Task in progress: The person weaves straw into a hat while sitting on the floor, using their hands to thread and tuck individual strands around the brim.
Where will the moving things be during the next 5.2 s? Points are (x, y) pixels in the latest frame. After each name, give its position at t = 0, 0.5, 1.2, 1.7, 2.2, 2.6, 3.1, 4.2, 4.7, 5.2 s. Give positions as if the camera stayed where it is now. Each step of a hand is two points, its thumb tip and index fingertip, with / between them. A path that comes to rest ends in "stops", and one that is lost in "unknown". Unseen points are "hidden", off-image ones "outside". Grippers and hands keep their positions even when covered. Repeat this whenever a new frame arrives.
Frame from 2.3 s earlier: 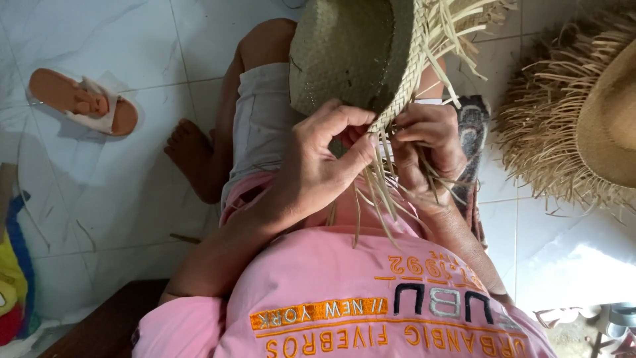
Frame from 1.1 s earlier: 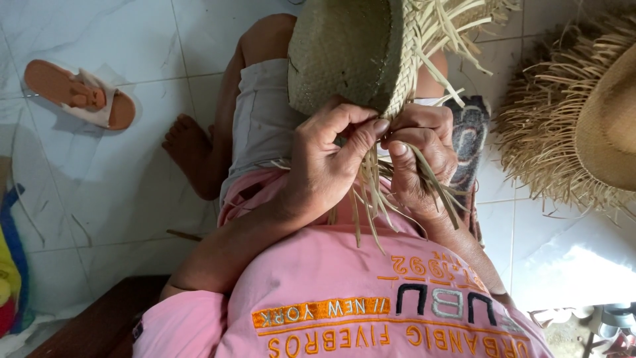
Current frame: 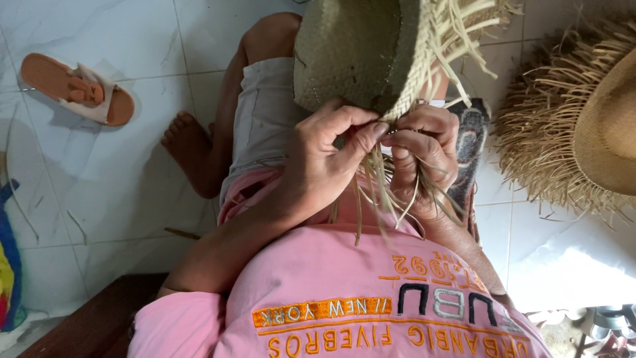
pale green straw hat with unfinished fringed brim: (376, 52) (370, 52) (371, 48) (368, 46) (401, 61) (421, 63) (430, 77) (434, 64) stops
left hand: (379, 125)/(380, 121) (379, 121)/(380, 124) (355, 87)/(347, 110) (369, 78)/(348, 105) (390, 163)/(380, 150) (389, 163)/(379, 155) (355, 161)/(356, 164) (447, 159)/(437, 158) (444, 154)/(438, 152) (430, 152)/(428, 164)
right hand: (401, 149)/(387, 138) (402, 142)/(387, 140) (374, 153)/(367, 139) (382, 148)/(372, 138) (439, 155)/(439, 150) (488, 81)/(497, 92) (481, 142)/(481, 139) (449, 187)/(427, 172) (469, 185)/(433, 172) (470, 196)/(446, 180)

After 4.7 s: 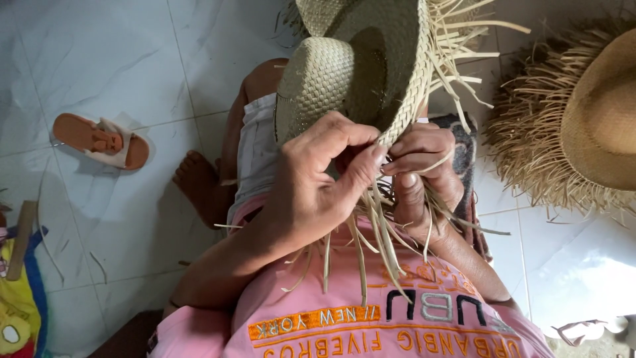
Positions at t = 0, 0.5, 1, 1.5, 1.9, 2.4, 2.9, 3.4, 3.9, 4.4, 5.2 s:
pale green straw hat with unfinished fringed brim: (364, 78) (364, 76) (359, 72) (358, 71) (350, 67) (355, 72) (362, 75) (364, 75) (360, 72) (357, 68) (354, 69)
left hand: (379, 150)/(378, 150) (367, 149)/(373, 161) (379, 155)/(372, 161) (373, 147)/(370, 155) (374, 131)/(352, 145) (353, 160)/(359, 147) (363, 162)/(376, 143) (375, 157)/(377, 154) (367, 147)/(367, 149) (358, 129)/(357, 149) (367, 148)/(366, 153)
right hand: (413, 176)/(388, 170) (413, 185)/(397, 175) (394, 183)/(381, 180) (392, 179)/(381, 184) (376, 194)/(372, 182) (386, 178)/(382, 170) (397, 175)/(399, 169) (387, 185)/(381, 175) (382, 180)/(374, 177) (384, 171)/(384, 163) (386, 172)/(375, 162)

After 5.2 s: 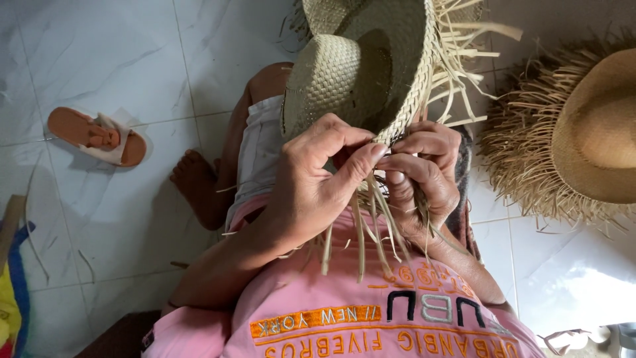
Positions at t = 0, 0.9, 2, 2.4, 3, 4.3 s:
left hand: (378, 148)/(375, 154) (380, 147)/(386, 142) (371, 158)/(380, 150) (379, 155)/(380, 158) (380, 150)/(380, 155) (379, 160)/(374, 161)
right hand: (394, 173)/(382, 163) (390, 170)/(386, 166) (390, 169)/(404, 151) (392, 181)/(388, 170) (397, 177)/(385, 171) (396, 178)/(385, 175)

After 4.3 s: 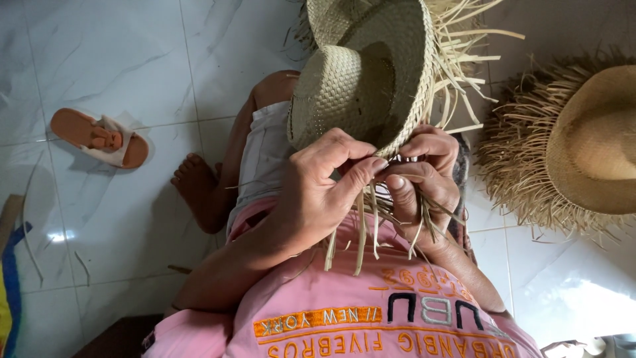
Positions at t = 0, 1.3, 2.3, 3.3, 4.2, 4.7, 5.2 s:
pale green straw hat with unfinished fringed brim: (372, 80) (397, 97) (392, 93) (396, 84) (392, 85) (390, 80) (395, 78)
left hand: (379, 161)/(375, 162) (406, 149)/(410, 152) (401, 159)/(399, 159) (388, 174)/(395, 155) (385, 172)/(396, 154) (384, 172)/(391, 151) (390, 172)/(395, 151)
right hand: (396, 179)/(385, 177) (427, 210)/(409, 205) (556, 195)/(555, 203) (399, 174)/(412, 165) (590, 168)/(606, 179) (414, 172)/(424, 167) (401, 182)/(407, 174)

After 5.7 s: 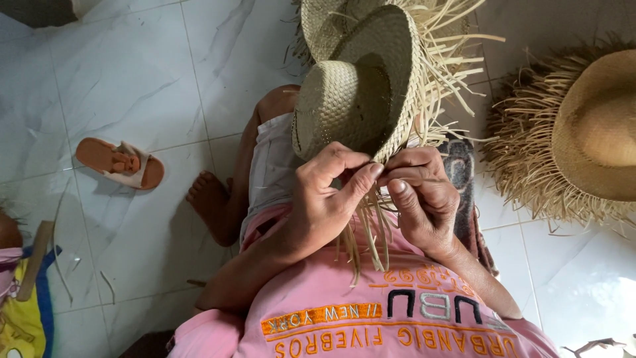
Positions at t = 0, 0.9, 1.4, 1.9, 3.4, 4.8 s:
right hand: (392, 179)/(381, 181) (439, 187)/(384, 185) (381, 177)/(384, 172) (397, 165)/(384, 169) (395, 170)/(382, 177) (384, 180)/(386, 199)

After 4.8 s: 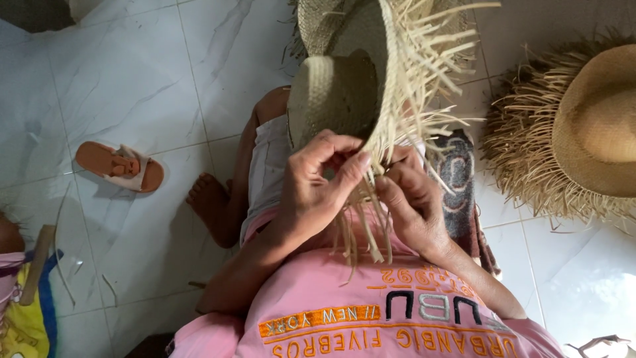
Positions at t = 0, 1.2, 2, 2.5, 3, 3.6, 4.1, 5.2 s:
left hand: (368, 157)/(367, 151) (366, 175)/(369, 166) (352, 171)/(362, 165) (355, 173)/(366, 168) (363, 178)/(371, 175) (371, 177)/(367, 176) (373, 178)/(369, 179) (355, 176)/(358, 159)
right hand: (380, 179)/(383, 198) (379, 174)/(392, 155) (366, 184)/(383, 159) (378, 180)/(386, 162) (389, 187)/(389, 176) (391, 198)/(379, 198) (388, 196)/(389, 202) (365, 181)/(370, 178)

